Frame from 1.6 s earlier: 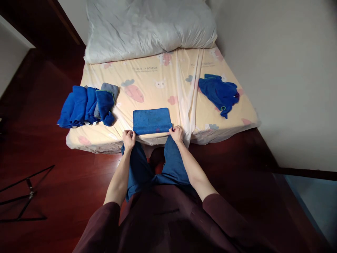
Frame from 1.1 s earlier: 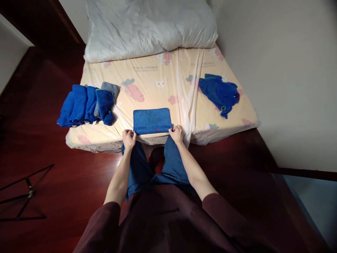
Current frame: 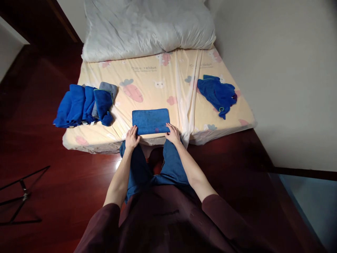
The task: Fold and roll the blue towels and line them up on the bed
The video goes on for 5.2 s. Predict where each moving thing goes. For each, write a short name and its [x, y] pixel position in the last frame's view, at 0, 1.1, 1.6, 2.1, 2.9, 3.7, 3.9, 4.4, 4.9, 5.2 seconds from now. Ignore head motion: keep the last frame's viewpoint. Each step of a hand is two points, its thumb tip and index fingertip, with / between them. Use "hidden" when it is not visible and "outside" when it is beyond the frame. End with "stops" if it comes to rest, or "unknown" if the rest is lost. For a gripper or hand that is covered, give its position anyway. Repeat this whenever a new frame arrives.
small teal-blue towel: [151, 121] [152, 122] [152, 123] [152, 125] [152, 125] [152, 124] [152, 124] [152, 125] [152, 128] [152, 129]
left hand: [139, 136]/[138, 126] [133, 134]/[135, 129] [134, 131]/[133, 129] [134, 131]/[133, 132] [143, 136]/[141, 126] [140, 135]/[139, 125] [137, 135]/[139, 126] [134, 131]/[134, 127] [133, 129]/[130, 126] [133, 129]/[131, 127]
right hand: [167, 133]/[165, 125] [171, 129]/[170, 125] [172, 126]/[171, 125] [171, 126]/[171, 124] [164, 132]/[161, 125] [169, 131]/[165, 123] [171, 130]/[167, 122] [170, 127]/[169, 123] [169, 125]/[171, 122] [169, 124]/[170, 123]

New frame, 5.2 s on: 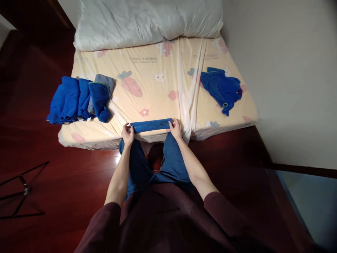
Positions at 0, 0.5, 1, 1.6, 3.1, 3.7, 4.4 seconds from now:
small teal-blue towel: [152, 126] [152, 126] [151, 126] [151, 127] [127, 117] [96, 114] [93, 110]
left hand: [132, 126]/[129, 123] [132, 127]/[130, 124] [141, 134]/[135, 124] [139, 142]/[140, 135] [129, 126]/[130, 116] [106, 126]/[106, 124] [102, 131]/[84, 127]
right hand: [170, 121]/[171, 119] [172, 122]/[173, 118] [163, 131]/[164, 121] [173, 129]/[173, 130] [121, 116]/[123, 106] [81, 112]/[73, 102] [87, 109]/[82, 86]

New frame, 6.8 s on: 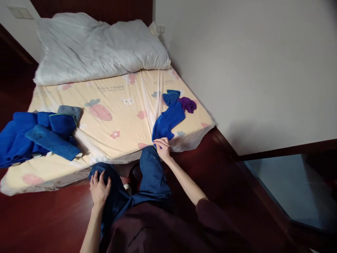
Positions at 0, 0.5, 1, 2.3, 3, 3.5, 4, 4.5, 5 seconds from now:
long royal-blue towel: [168, 122] [152, 142] [152, 144] [148, 159] [135, 171] [127, 152] [130, 141] [129, 132] [135, 146]
left hand: [109, 176]/[105, 171] [134, 179]/[138, 171] [128, 182]/[127, 183] [136, 190]/[136, 188] [83, 194]/[93, 185] [40, 157]/[48, 152] [24, 147]/[32, 144] [15, 128]/[19, 126] [33, 149]/[36, 149]
right hand: [156, 143]/[152, 145] [135, 179]/[131, 182] [155, 152]/[157, 150] [151, 168]/[143, 165] [177, 153]/[174, 152] [188, 137]/[194, 134] [197, 124]/[204, 124] [203, 114]/[203, 116] [204, 124]/[208, 123]

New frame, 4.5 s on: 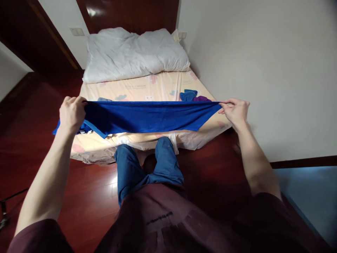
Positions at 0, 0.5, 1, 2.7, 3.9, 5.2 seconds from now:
long royal-blue towel: [152, 116] [156, 126] [153, 103] [153, 126] [151, 121] [153, 119]
left hand: [87, 100]/[86, 101] [93, 116]/[93, 118] [102, 88]/[103, 89] [119, 116]/[117, 115] [122, 110]/[120, 109] [142, 115]/[139, 109]
right hand: [218, 102]/[219, 105] [219, 113]/[223, 112] [204, 89]/[205, 87] unknown

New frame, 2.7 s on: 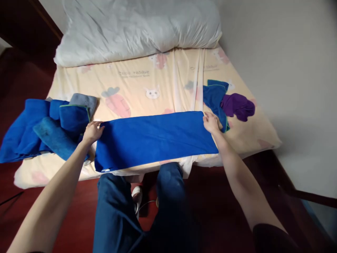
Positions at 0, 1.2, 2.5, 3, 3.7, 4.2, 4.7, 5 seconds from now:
left hand: [103, 126]/[102, 122] [109, 115]/[105, 112] [138, 126]/[134, 115] [128, 142]/[122, 133] [111, 155]/[100, 147] [116, 206]/[110, 192] stops

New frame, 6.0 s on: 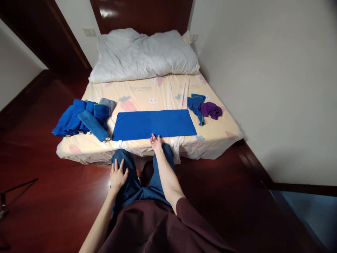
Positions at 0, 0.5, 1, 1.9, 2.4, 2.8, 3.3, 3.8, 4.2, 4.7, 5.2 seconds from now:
long royal-blue towel: [154, 124] [154, 124] [154, 124] [154, 124] [154, 124] [154, 124] [157, 123] [156, 123] [156, 122] [157, 112] [146, 76]
left hand: [126, 168]/[123, 160] [127, 167]/[123, 159] [126, 167]/[123, 159] [126, 168]/[123, 160] [147, 119]/[148, 121] [155, 114]/[154, 115] [157, 110]/[155, 112] [156, 110]/[154, 112] [155, 108]/[155, 110] [144, 77]/[141, 83] [91, 12]/[92, 21]
right hand: [159, 136]/[155, 135] [160, 135]/[157, 137] [158, 135]/[155, 132] [158, 135]/[156, 131] [159, 136]/[157, 133] [158, 138]/[157, 137] [158, 138]/[157, 135] [158, 137]/[155, 136] [157, 136]/[154, 137] [179, 118]/[176, 128] [204, 32]/[196, 52]

